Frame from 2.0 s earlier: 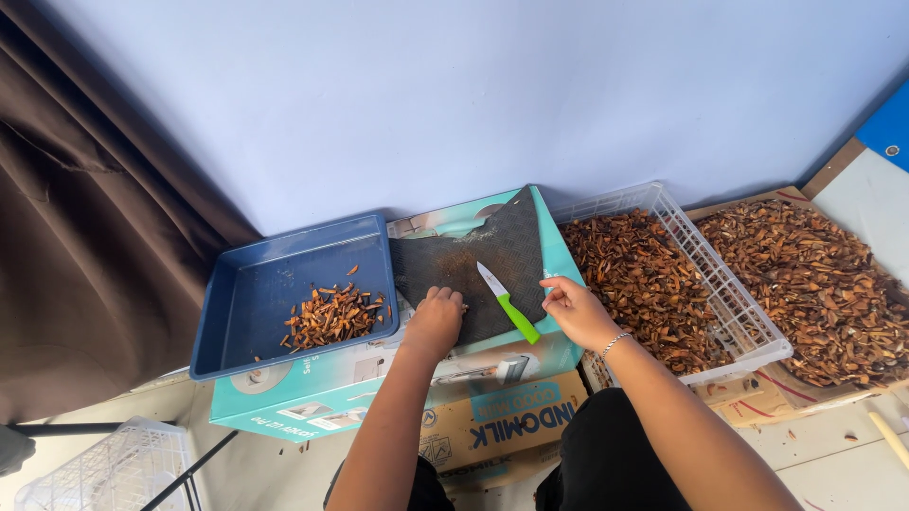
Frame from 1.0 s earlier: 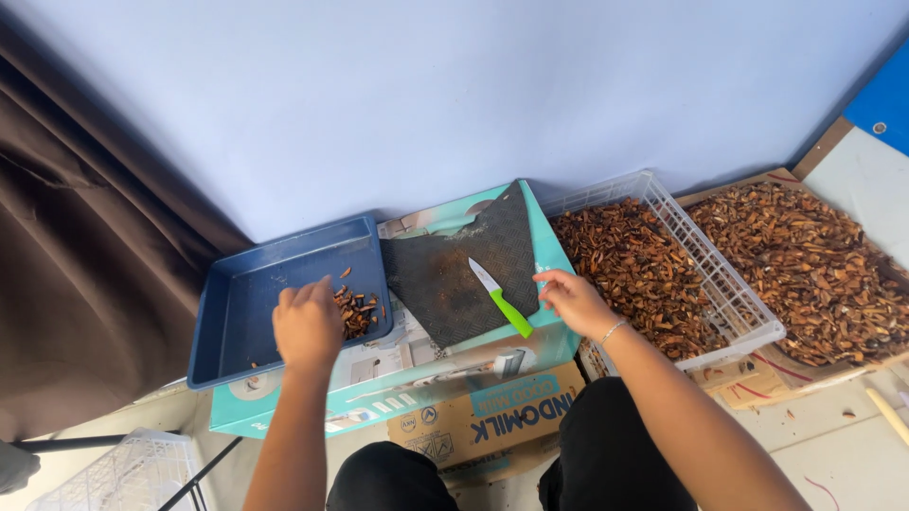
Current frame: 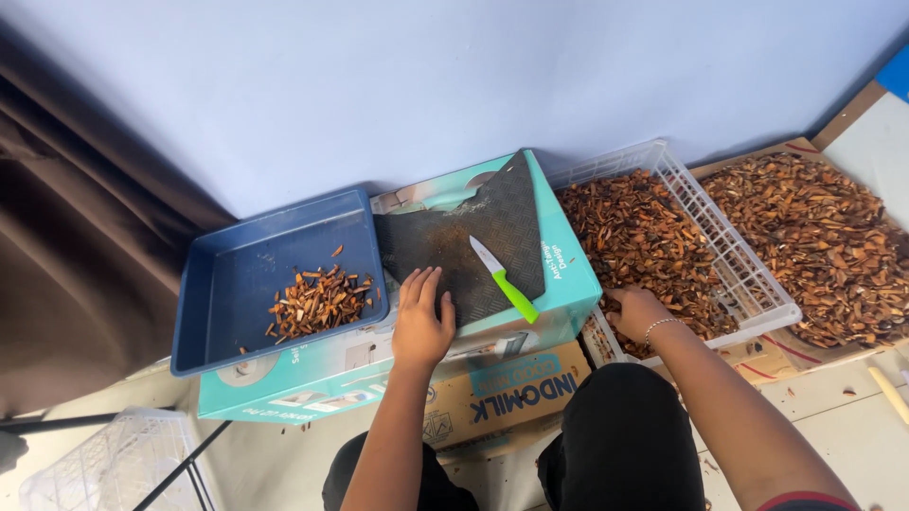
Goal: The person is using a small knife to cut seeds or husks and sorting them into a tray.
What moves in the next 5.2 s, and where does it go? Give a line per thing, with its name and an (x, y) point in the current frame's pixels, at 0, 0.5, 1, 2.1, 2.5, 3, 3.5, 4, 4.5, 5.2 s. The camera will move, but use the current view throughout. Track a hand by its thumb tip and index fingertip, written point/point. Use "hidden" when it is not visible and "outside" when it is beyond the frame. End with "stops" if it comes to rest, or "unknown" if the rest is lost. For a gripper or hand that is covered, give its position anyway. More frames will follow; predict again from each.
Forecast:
small green-handled knife: (501, 278) (501, 278) (501, 278) (499, 278) (501, 280) (478, 300) (474, 295) (470, 293) stops
brown seed husk: hidden hidden (634, 275) (458, 289) stops
left hand: (445, 297)/(439, 271) (445, 299)/(437, 276) (447, 302)/(439, 279) (450, 306)/(450, 290) (451, 307)/(454, 291) (452, 307)/(456, 295) (453, 307)/(456, 298) stops
right hand: (609, 311)/(610, 290) (629, 305)/(626, 304) (638, 279)/(639, 284) (491, 289)/(497, 271) (508, 297)/(508, 288) (491, 328)/(481, 298) (491, 341)/(476, 296) (493, 336)/(474, 295) (493, 326)/(470, 294) (488, 328)/(466, 294)

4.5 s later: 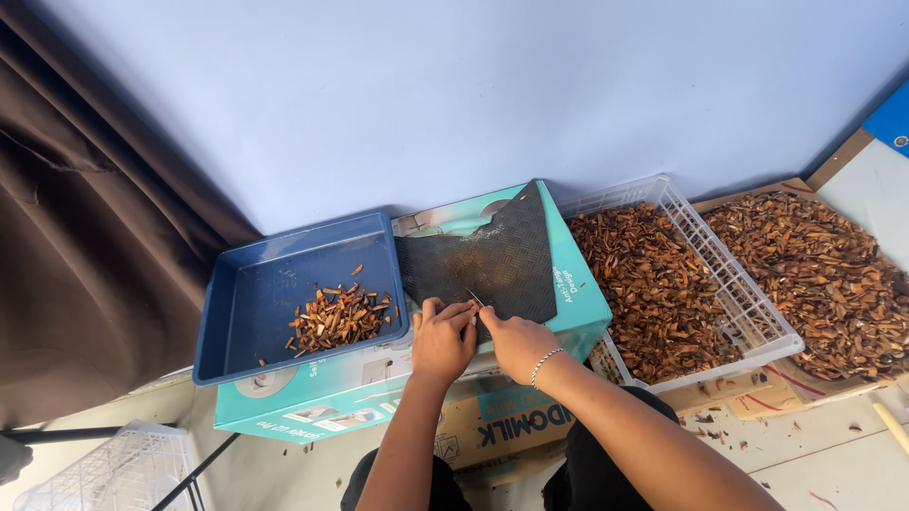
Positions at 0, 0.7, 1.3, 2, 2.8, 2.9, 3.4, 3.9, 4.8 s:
small green-handled knife: (484, 308) (482, 307) (482, 306) (497, 317) (503, 327) (501, 326) (491, 324) (502, 323) (510, 322)
right hand: (510, 341)/(488, 309) (506, 341)/(484, 309) (506, 339)/(484, 307) (506, 324)/(499, 311) (525, 352)/(506, 328) (523, 353)/(505, 330) (506, 356)/(494, 320) (516, 337)/(503, 310) (526, 341)/(510, 323)

